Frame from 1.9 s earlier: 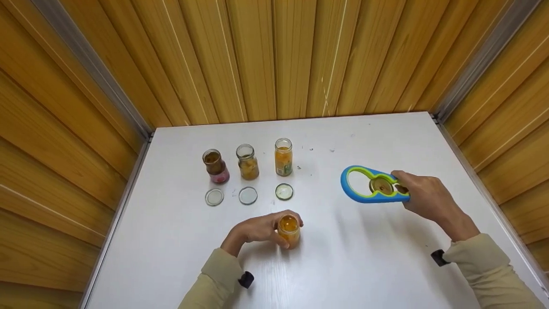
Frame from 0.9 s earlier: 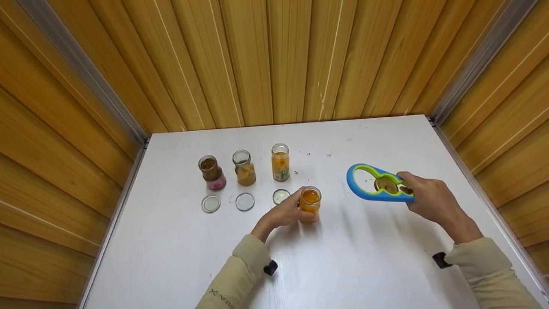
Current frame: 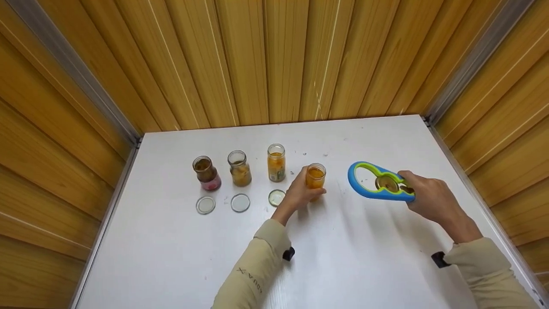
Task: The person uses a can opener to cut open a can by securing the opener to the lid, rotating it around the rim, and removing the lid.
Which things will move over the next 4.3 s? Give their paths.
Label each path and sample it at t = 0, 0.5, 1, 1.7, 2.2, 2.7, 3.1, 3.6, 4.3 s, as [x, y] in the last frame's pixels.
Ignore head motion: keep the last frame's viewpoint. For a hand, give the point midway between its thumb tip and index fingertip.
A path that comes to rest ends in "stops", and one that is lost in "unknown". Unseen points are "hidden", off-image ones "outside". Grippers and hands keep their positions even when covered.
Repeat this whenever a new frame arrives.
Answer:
glass jar of orange fruit: [315, 179] [315, 169] [316, 165] [311, 159] [311, 160] [310, 161] stops
blue and green jar opener: [387, 183] [390, 183] [391, 185] [393, 186] [390, 185] [386, 183] [383, 185] [377, 188] [371, 194]
gold metal jar lid: [387, 184] [390, 184] [392, 186] [393, 187] [390, 185] [386, 184] [384, 186] [378, 189] [372, 195]
left hand: [324, 180] [323, 170] [321, 167] [317, 163] [311, 167] [310, 175] [313, 179] [325, 185] [341, 198]
right hand: [407, 190] [410, 190] [411, 192] [414, 194] [409, 193] [407, 191] [403, 193] [398, 195] [393, 199]

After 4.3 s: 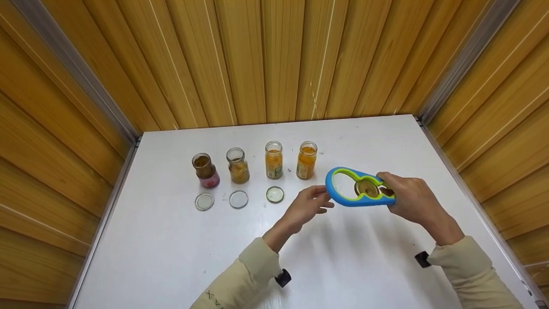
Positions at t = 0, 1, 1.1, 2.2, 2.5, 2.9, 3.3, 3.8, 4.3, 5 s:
blue and green jar opener: [365, 188] [348, 203] [346, 206] [327, 225] [320, 231] [316, 235] [315, 236] [317, 236] [325, 229] [340, 215]
gold metal jar lid: [366, 189] [350, 203] [347, 206] [329, 224] [324, 229] [320, 233] [317, 234] [310, 235] [300, 233] [285, 224]
left hand: [337, 192] [335, 210] [333, 212] [333, 222] [330, 226] [327, 231] [325, 233] [318, 236] [302, 228] [289, 217]
right hand: [386, 192] [369, 204] [366, 206] [346, 222] [340, 227] [336, 230] [334, 230] [333, 233] [339, 229] [355, 219]

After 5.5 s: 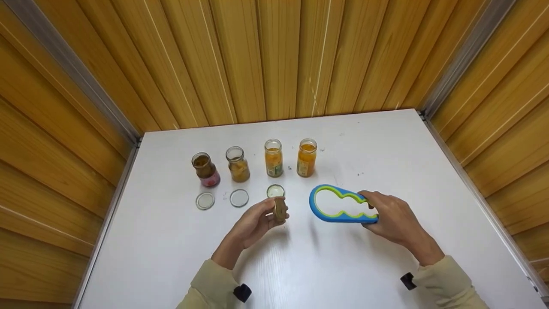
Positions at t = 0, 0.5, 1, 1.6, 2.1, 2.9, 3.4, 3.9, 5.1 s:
blue and green jar opener: [348, 205] [361, 199] [371, 197] [384, 192] [394, 191] [402, 200] [405, 203] [406, 207] [407, 209]
gold metal jar lid: [280, 209] [283, 198] [288, 191] [296, 185] [301, 184] [305, 186] [307, 187] [307, 190] [310, 191]
left hand: [284, 203] [289, 191] [295, 186] [305, 184] [312, 184] [313, 185] [315, 187] [316, 191] [318, 193]
right hand: [365, 212] [378, 207] [388, 206] [398, 205] [407, 205] [416, 214] [419, 217] [419, 221] [419, 224]

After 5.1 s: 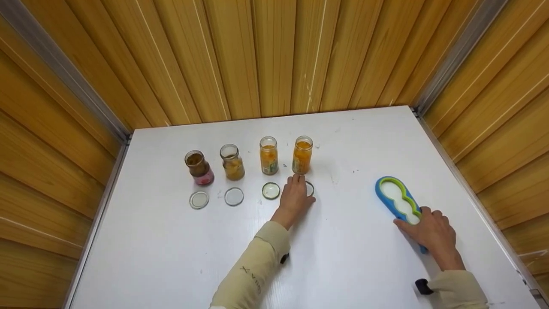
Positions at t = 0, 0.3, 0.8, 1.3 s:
blue and green jar opener: [402, 205] [401, 204] [401, 203] [390, 198]
left hand: [314, 190] [312, 187] [307, 186] [281, 183]
right hand: [414, 221] [411, 217] [404, 205] [384, 189]

